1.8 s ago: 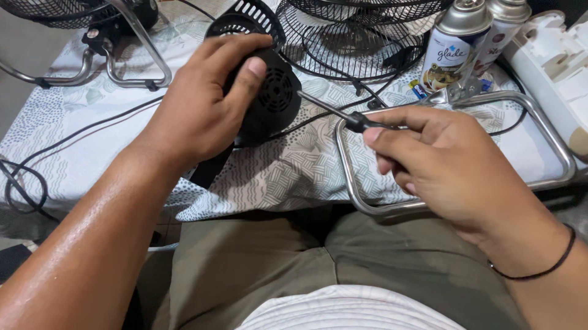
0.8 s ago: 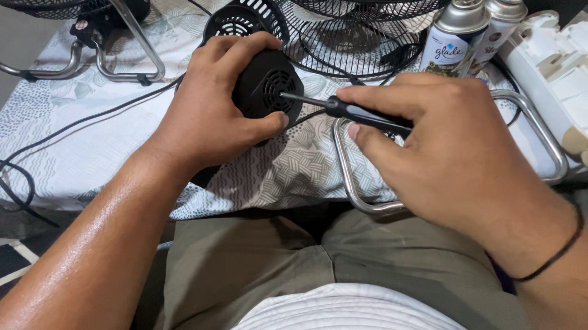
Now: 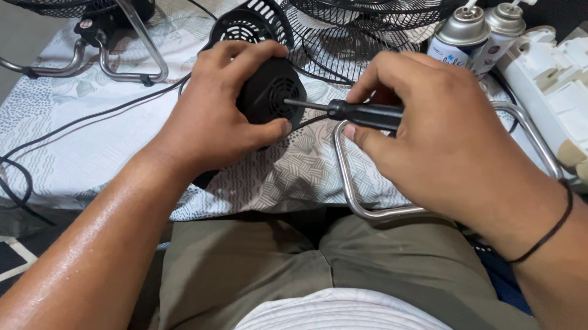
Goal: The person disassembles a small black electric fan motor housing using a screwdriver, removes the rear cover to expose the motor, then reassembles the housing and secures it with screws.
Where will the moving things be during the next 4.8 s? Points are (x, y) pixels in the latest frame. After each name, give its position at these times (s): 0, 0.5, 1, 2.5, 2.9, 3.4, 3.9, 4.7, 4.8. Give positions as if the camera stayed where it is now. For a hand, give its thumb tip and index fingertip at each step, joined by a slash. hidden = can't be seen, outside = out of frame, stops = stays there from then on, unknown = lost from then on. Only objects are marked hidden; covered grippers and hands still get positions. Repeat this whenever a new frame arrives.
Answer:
black fan motor housing with motor: (260, 96) (261, 100) (260, 102) (264, 106) (264, 107) (261, 106) (265, 106) stops
black-handled screwdriver: (347, 111) (346, 120) (337, 129) (349, 158) (346, 159) (342, 155) (345, 153) (329, 152) (329, 152)
left hand: (282, 130)/(283, 50) (279, 133)/(284, 58) (283, 127)/(289, 68) (293, 101)/(239, 52) (294, 104)/(232, 48) (282, 59)/(237, 42) (279, 66)/(237, 46) stops
right hand: (325, 126)/(344, 88) (337, 130)/(347, 113) (340, 133)/(356, 140) (343, 161)/(337, 157) (341, 155)/(338, 166) (338, 164)/(354, 156) (339, 165)/(350, 169) (325, 150)/(319, 182) (328, 151)/(321, 182)

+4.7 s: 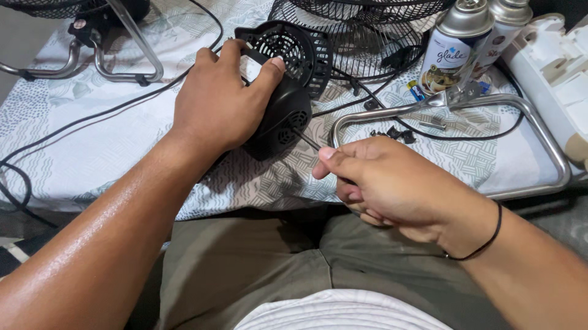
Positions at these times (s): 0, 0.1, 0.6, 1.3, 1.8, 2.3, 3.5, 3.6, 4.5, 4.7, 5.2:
black fan motor housing with motor: (265, 107) (266, 108) (255, 103) (269, 99) (243, 90) (235, 99) (246, 110) (250, 111) (250, 107) (251, 108) (258, 130)
black-handled screwdriver: (327, 153) (327, 152) (399, 129) (399, 153) (345, 109) (314, 84) (306, 94) (306, 94) hidden hidden hidden
black vented motor cover: (287, 50) (287, 50) (287, 50) (287, 50) (287, 50) (287, 50) (324, 86) (329, 75) (321, 68) (302, 84) (279, 86)
left hand: (279, 63)/(238, 43) (278, 66)/(238, 45) (197, 56)/(183, 54) (251, 87)/(260, 118) (218, 83)/(225, 115) (214, 131)/(175, 71) (230, 155)/(170, 81) (230, 157)/(176, 78) (232, 152)/(191, 78) (240, 149)/(201, 84) (237, 156)/(228, 59)
right hand: (324, 150)/(318, 183) (327, 151)/(320, 183) (392, 143)/(391, 152) (391, 142)/(393, 146) (373, 99)/(370, 114) (357, 64)/(336, 85) (300, 82)/(325, 44) (302, 65)/(333, 32) (294, 97)/(330, 35) (288, 127)/(306, 42) (293, 120)/(262, 49)

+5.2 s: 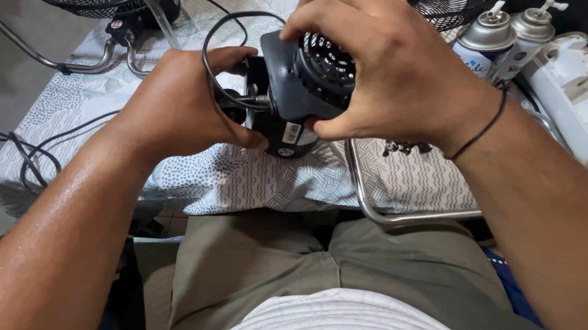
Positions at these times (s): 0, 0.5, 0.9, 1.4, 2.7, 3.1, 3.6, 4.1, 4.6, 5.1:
black fan motor housing with motor: (280, 124) (290, 133) (280, 131) (281, 122) (282, 122) (291, 135) (300, 126) (307, 123) (309, 118) (307, 114)
black vented motor cover: (317, 73) (313, 83) (313, 87) (319, 89) (323, 84) (325, 88) (344, 73) (349, 66) (344, 50) (381, 29)
left hand: (259, 147)/(257, 53) (256, 146)/(263, 43) (259, 138)/(268, 45) (259, 138)/(273, 52) (267, 141)/(281, 61) (269, 139)/(282, 65) (296, 133)/(300, 40) (309, 101)/(296, 46) (292, 97)/(287, 44) (295, 112)/(278, 58)
right hand: (317, 115)/(297, 42) (325, 150)/(282, 39) (321, 144)/(313, 44) (322, 147)/(320, 46) (330, 153)/(322, 44) (324, 164)/(329, 50) (331, 141)/(343, 47) (335, 124)/(348, 51) (337, 85)/(332, 68) (367, 93)/(367, 26)

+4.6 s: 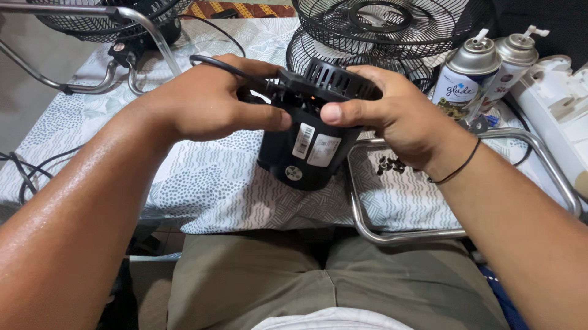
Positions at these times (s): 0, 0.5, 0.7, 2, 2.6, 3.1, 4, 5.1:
black fan motor housing with motor: (303, 144) (301, 139) (300, 140) (301, 139) (299, 136) (295, 136) (297, 133) (312, 157)
black vented motor cover: (335, 82) (369, 66) (382, 68) (405, 104) (400, 72) (408, 85) (398, 103) (339, 89)
left hand: (286, 125)/(281, 73) (290, 139)/(273, 86) (278, 150)/(264, 93) (315, 127)/(290, 91) (314, 120)/(281, 87) (308, 107)/(263, 87) (320, 142)/(283, 99) (301, 158)/(289, 113)
right hand: (330, 115)/(325, 96) (358, 123)/(357, 59) (368, 116)/(370, 60) (395, 141)/(390, 109) (376, 117)/(398, 58) (382, 131)/(412, 73) (386, 179)/(412, 52) (357, 152)/(338, 49)

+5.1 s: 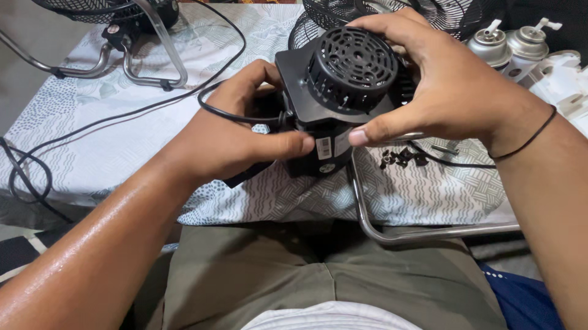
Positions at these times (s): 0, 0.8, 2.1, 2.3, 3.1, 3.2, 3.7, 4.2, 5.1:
black fan motor housing with motor: (314, 145) (307, 116) (305, 120) (291, 123) (291, 131) (290, 131) (290, 130) (292, 126) (295, 126)
black vented motor cover: (345, 75) (372, 61) (373, 47) (343, 47) (277, 51) (277, 50) (277, 47) (279, 40) (286, 40)
left hand: (303, 146)/(292, 99) (337, 133)/(286, 90) (293, 169)/(304, 64) (280, 177)/(281, 73) (251, 11)/(277, 47) (254, 8)/(277, 47) (254, 7)/(259, 46) (258, 1)/(258, 44) (272, 5)/(264, 38)
right hand: (360, 142)/(345, 32) (337, 101)/(380, 13) (371, 112)/(390, 14) (348, 110)/(354, 26) (357, 117)/(354, 109) (346, 129)/(352, 127) (342, 122)/(346, 107) (348, 113)/(351, 104) (353, 117)/(354, 114)

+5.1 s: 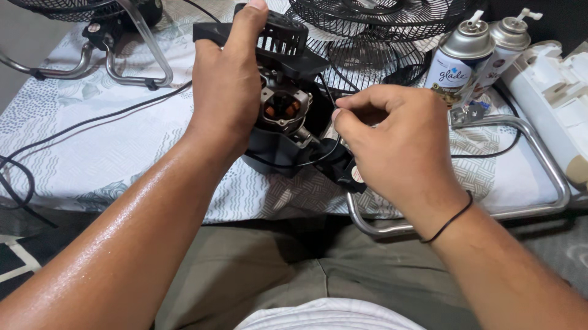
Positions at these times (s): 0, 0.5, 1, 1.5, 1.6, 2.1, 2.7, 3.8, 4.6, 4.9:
black fan motor housing with motor: (283, 126) (280, 125) (276, 135) (280, 142) (282, 143) (285, 126) (289, 123) (289, 152) (286, 128) (295, 128)
black vented motor cover: (271, 40) (265, 41) (258, 49) (273, 51) (280, 52) (325, 15) (352, 33) (300, 71) (307, 65) (334, 23)
left hand: (254, 6)/(249, 39) (246, 7)/(255, 37) (232, 22)/(256, 47) (251, 35)/(269, 55) (257, 33)/(282, 51) (236, 50)/(278, 73) (239, 50)/(278, 73) (242, 66)/(264, 84) (224, 60)/(263, 78) (267, 99)/(278, 79)
right hand: (340, 115)/(341, 112) (326, 132)/(333, 102) (321, 151)/(327, 120) (285, 99)/(327, 44) (271, 111)/(292, 71) (325, 71)/(313, 72) (372, 76)/(339, 81) (305, 152)/(332, 101) (313, 127)/(328, 112) (358, 43)/(342, 78)

